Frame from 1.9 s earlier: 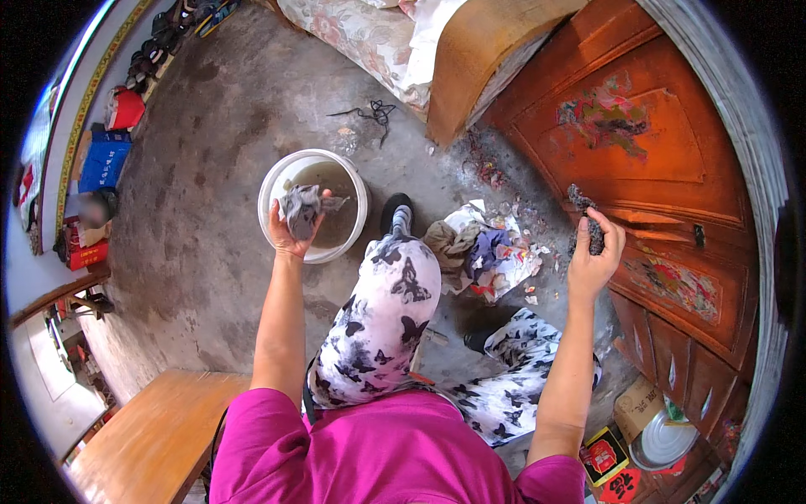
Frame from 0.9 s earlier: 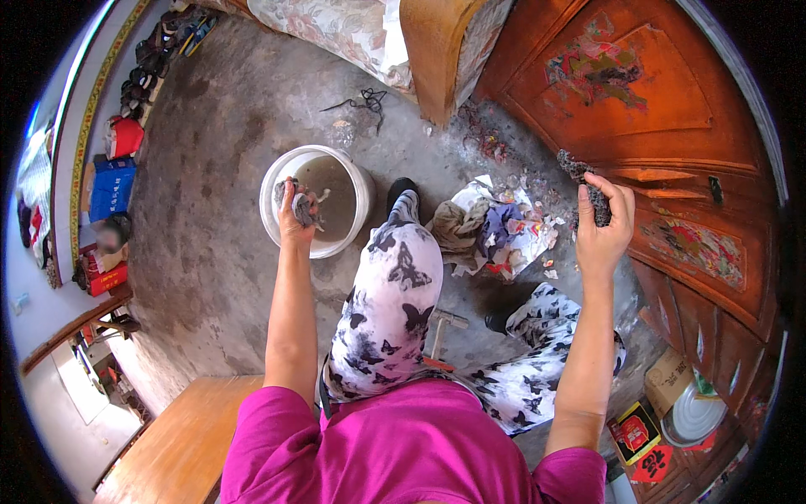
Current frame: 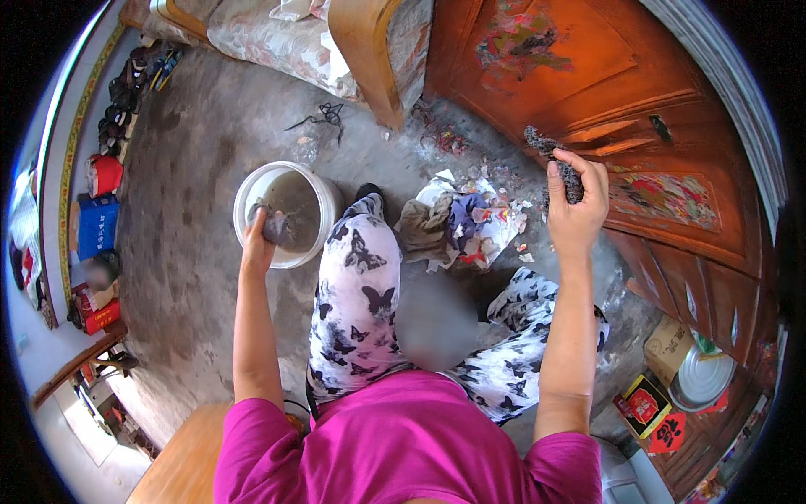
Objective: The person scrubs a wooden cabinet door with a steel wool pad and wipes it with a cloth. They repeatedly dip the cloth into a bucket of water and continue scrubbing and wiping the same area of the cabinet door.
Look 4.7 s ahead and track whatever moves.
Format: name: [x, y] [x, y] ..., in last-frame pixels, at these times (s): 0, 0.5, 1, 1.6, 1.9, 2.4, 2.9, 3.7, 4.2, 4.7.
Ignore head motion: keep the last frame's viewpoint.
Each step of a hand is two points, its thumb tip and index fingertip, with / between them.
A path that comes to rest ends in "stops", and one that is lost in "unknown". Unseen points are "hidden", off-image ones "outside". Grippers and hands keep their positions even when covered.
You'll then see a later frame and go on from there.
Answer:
grey cloth: [276, 227] [281, 196] [515, 12] [483, 9] [468, 69] [454, 92] [524, 5] [672, 162] [608, 180] [593, 191]
steel wool pad: [563, 173] [584, 183] [601, 220] [615, 247] [617, 241] [627, 252] [629, 264] [665, 285] [667, 285] [671, 289]
left hand: [260, 210]/[269, 205] [258, 184]/[271, 169] [519, 37]/outside [494, 26]/outside [476, 62]/[442, 53] [458, 96]/[431, 82] [542, 35]/outside [650, 181]/[683, 192] [590, 189]/[615, 205] [578, 205]/[602, 208]
right hand: [550, 165]/[558, 155] [572, 175]/[583, 166] [589, 214]/[602, 203] [602, 239]/[617, 229] [603, 233]/[618, 222] [613, 240]/[629, 232] [616, 252]/[632, 244] [678, 276]/[680, 271] [681, 278]/[683, 272] [686, 284]/[687, 278]

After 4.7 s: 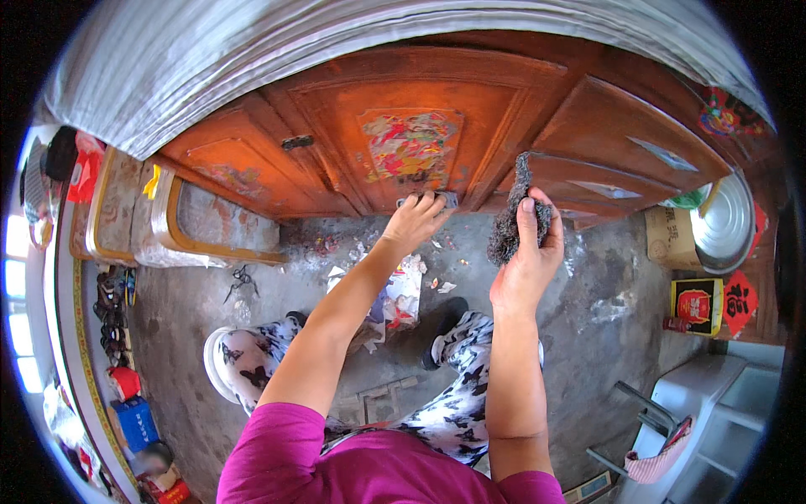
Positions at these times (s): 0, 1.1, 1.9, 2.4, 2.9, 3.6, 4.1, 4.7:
grey cloth: [435, 199] [496, 131] [490, 169] [530, 122] [419, 206] [429, 130] [431, 116] [425, 112]
steel wool pad: [516, 223] [548, 231] [538, 220] [538, 223] [550, 82] [682, 147] [696, 158] [707, 168]
left hand: [432, 221]/[454, 205] [490, 159]/[530, 143] [470, 190]/[506, 180] [515, 144]/[556, 124] [395, 233]/[436, 201] [383, 146]/[442, 119] [383, 123]/[441, 102] [374, 120]/[435, 94]
right hand: [526, 201]/[533, 192] [565, 212]/[567, 206] [556, 205]/[558, 199] [559, 205]/[558, 199] [565, 104]/[562, 78] [681, 145]/[690, 137] [697, 155]/[704, 148] [706, 155]/[706, 162]

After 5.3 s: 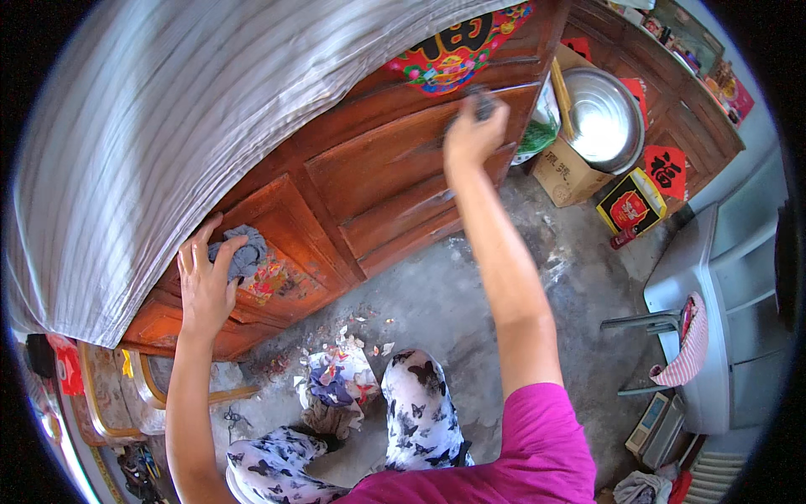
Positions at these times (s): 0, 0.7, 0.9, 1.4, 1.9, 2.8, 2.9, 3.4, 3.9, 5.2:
steel wool pad: [481, 105] [452, 121] [556, 92] [519, 93] [471, 108] [434, 118] [382, 137] [360, 146] [369, 151] [494, 107]
left hand: [227, 276]/[239, 238] [225, 279]/[235, 242] [229, 280]/[241, 241] [224, 279]/[236, 242] [229, 276]/[237, 240] [237, 272]/[245, 235] [236, 275]/[244, 239] [240, 275]/[245, 238] [241, 274]/[246, 238] [245, 270]/[249, 235]
right hand: [468, 97]/[481, 97] [446, 108]/[457, 111] [546, 82]/[552, 91] [514, 95]/[519, 83] [469, 106]/[476, 93] [439, 119]/[439, 107] [404, 140]/[394, 123] [383, 143]/[368, 134] [393, 145]/[370, 136] [506, 113]/[497, 89]

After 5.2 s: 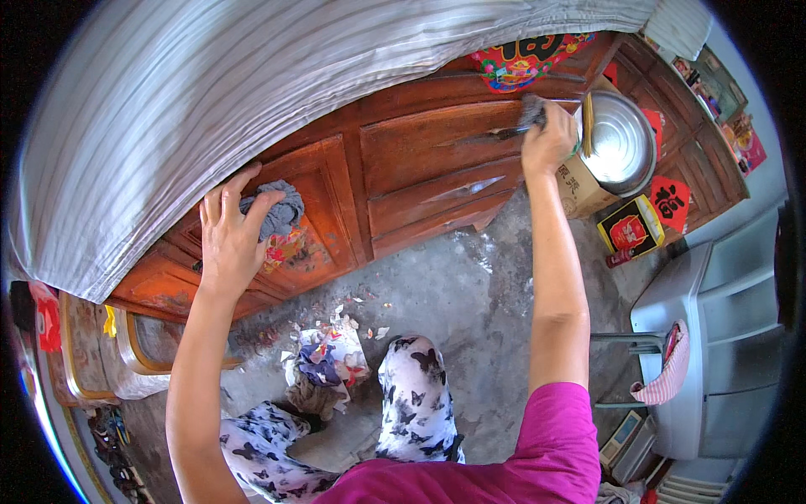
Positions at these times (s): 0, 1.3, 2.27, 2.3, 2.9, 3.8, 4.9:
grey cloth: [276, 209] [267, 214] [247, 221] [262, 214] stops
steel wool pad: [531, 113] [583, 105] [567, 112] [578, 127] [542, 158] [490, 170] [527, 151]
left hand: [261, 233]/[275, 196] [249, 238]/[268, 199] [237, 237]/[260, 198] [239, 235]/[263, 197] [242, 235]/[265, 197] [242, 236]/[263, 195] [255, 236]/[268, 198]
right hand: [541, 121]/[538, 98] [579, 116]/[587, 102] [575, 116]/[586, 111] [571, 127]/[582, 121] [539, 150]/[549, 154] [485, 170]/[498, 160] [521, 154]/[535, 142]

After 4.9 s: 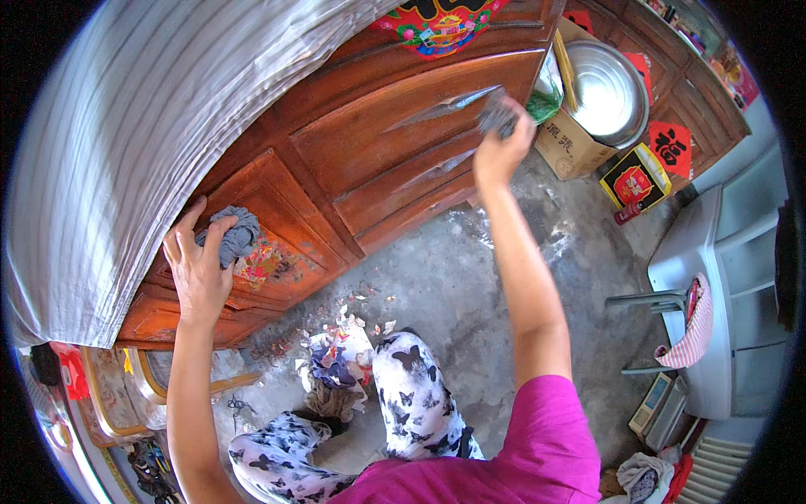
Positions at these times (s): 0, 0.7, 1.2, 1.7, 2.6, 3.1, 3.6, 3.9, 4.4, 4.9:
grey cloth: [233, 234] [237, 233] [231, 232] [236, 233] [244, 227] [241, 248] [270, 346] [262, 349] stops
steel wool pad: [497, 116] [488, 109] [393, 152] [423, 131] [493, 93] [500, 91] [453, 117] [468, 108] [515, 90] [463, 153]
left hand: [229, 259]/[228, 222] [227, 259]/[231, 218] [228, 257]/[229, 219] [234, 257]/[230, 217] [237, 249]/[237, 213] [224, 272]/[231, 241] [271, 356]/[252, 331] [262, 353]/[245, 336] stops
right hand: [491, 120]/[503, 104] [497, 119]/[484, 92] [413, 150]/[392, 136] [438, 136]/[423, 116] [500, 102]/[500, 79] [507, 104]/[507, 79] [465, 121]/[457, 98] [477, 111]/[474, 93] [519, 102]/[523, 81] [468, 156]/[464, 135]

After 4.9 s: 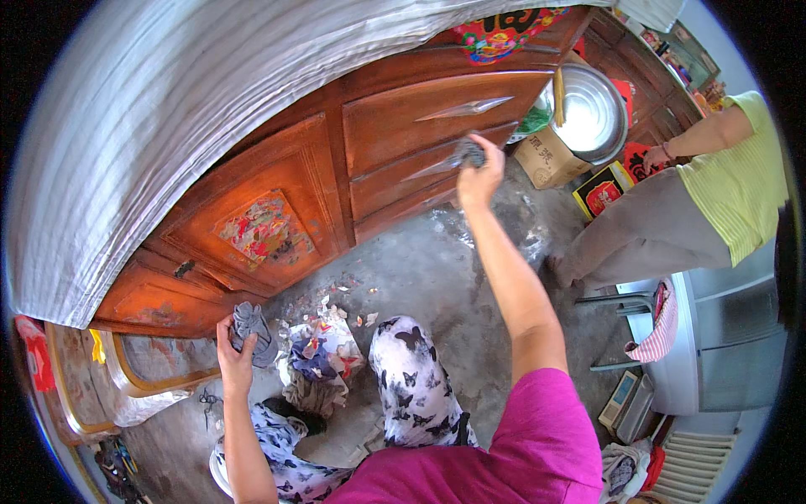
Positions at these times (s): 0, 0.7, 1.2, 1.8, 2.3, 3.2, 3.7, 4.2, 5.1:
grey cloth: [253, 333] [255, 337] [256, 334] [259, 330] [246, 337] [255, 338] [256, 327] [310, 269] [263, 169]
steel wool pad: [469, 154] [428, 190] [422, 192] [391, 182] [286, 275] [224, 336] [243, 364] [236, 360] [245, 355]
left hand: [253, 337]/[237, 317] [254, 342]/[240, 322] [257, 340]/[241, 317] [254, 336]/[240, 314] [231, 337]/[243, 312] [235, 334]/[234, 336] [236, 337]/[239, 343] [237, 344]/[232, 352] [246, 341]/[243, 349]
right hand: [472, 157]/[472, 137] [444, 192]/[430, 174] [433, 195]/[422, 180] [404, 190]/[400, 169] [295, 286]/[289, 268] [266, 333]/[270, 325] [248, 328]/[253, 308] [331, 243]/[318, 240] [266, 198]/[249, 172]

